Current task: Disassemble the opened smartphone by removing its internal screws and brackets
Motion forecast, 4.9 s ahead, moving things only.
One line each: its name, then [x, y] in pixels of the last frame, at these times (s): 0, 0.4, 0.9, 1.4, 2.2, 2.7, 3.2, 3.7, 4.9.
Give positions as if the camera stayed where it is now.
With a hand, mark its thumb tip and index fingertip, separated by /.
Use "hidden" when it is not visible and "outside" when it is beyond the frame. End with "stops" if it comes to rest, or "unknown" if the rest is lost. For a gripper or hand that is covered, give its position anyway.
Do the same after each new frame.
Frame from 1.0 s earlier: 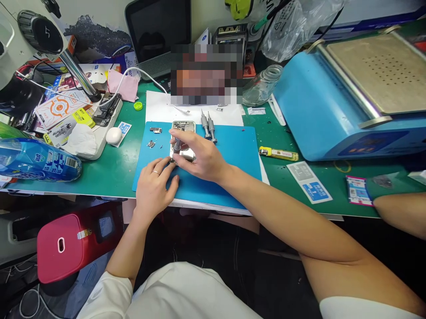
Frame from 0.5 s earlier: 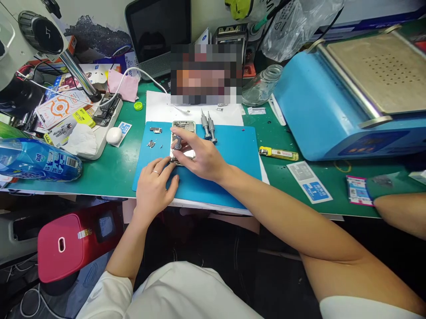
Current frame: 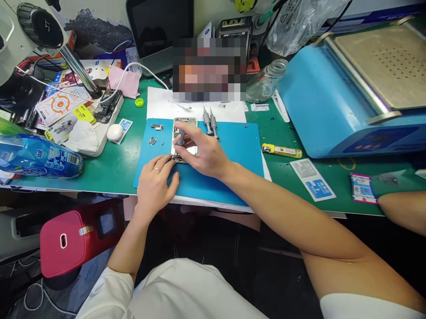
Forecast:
silver-gray precision screwdriver: [180, 140] [181, 138] [184, 136] [186, 134] stops
right hand: [178, 147]/[171, 125] [180, 147]/[174, 124] [181, 146]/[177, 120] [181, 145]/[179, 119] [182, 145]/[182, 116] [181, 145]/[180, 120] stops

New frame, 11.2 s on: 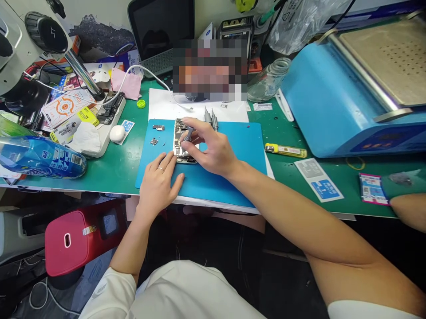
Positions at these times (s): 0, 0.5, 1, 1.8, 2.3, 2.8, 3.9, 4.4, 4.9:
silver-gray precision screwdriver: [187, 135] [187, 135] [187, 136] [187, 135] [188, 135] [188, 135] [215, 113] [217, 115] [210, 129]
right hand: [184, 145]/[179, 122] [184, 146]/[179, 122] [183, 145]/[178, 122] [183, 146]/[177, 123] [183, 146]/[178, 123] [184, 145]/[179, 122] [207, 116]/[215, 89] [209, 119]/[207, 112] [204, 127]/[195, 126]

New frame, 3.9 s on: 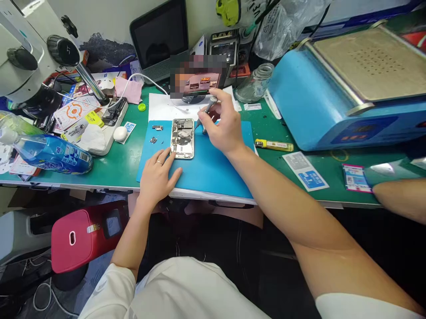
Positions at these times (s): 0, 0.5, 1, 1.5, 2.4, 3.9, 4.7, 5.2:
silver-gray precision screwdriver: [206, 113] [208, 114] [203, 127] [197, 132] [198, 123] stops
right hand: [199, 115]/[205, 92] [202, 119]/[199, 112] [198, 126]/[190, 126] [199, 132]/[190, 135] [179, 147]/[179, 147] [176, 154]/[176, 155] stops

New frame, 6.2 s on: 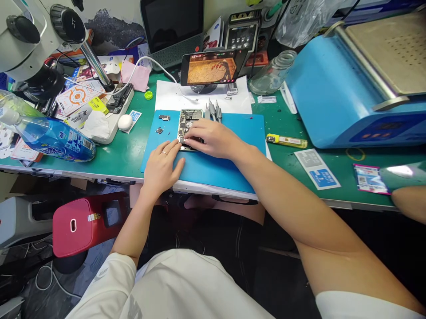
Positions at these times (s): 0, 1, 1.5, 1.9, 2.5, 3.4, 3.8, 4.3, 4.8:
right hand: [185, 141]/[184, 142] [185, 140]/[185, 144] [185, 141]/[184, 144] [184, 143]/[184, 145] [183, 144]/[183, 145] [182, 143]/[183, 146] [197, 124]/[194, 129] [221, 117]/[211, 121] [221, 121]/[215, 124]

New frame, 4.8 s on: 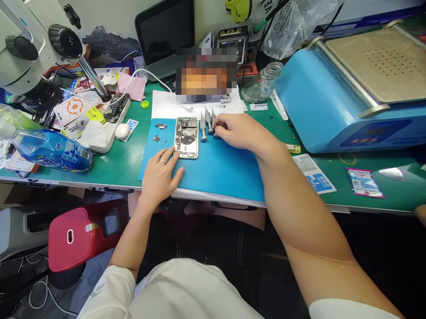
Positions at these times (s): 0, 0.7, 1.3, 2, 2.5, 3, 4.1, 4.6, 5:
dark gray precision screwdriver: [215, 125] [224, 113] [227, 115] [232, 106] [216, 122] [197, 136] [196, 135] [200, 129] [204, 125]
left hand: [182, 167]/[181, 152] [182, 167]/[180, 152] [182, 167]/[180, 152] [182, 167]/[180, 152] [183, 167]/[180, 151] [183, 167]/[181, 152] [183, 167]/[182, 152] [180, 155]/[179, 142] [186, 147]/[184, 144]
right hand: [217, 129]/[211, 132] [222, 116]/[216, 119] [221, 104]/[228, 105] [217, 111]/[229, 87] [198, 130]/[206, 107] [185, 139]/[194, 129] [186, 138]/[194, 128] [191, 135]/[196, 120] [193, 131]/[199, 111]

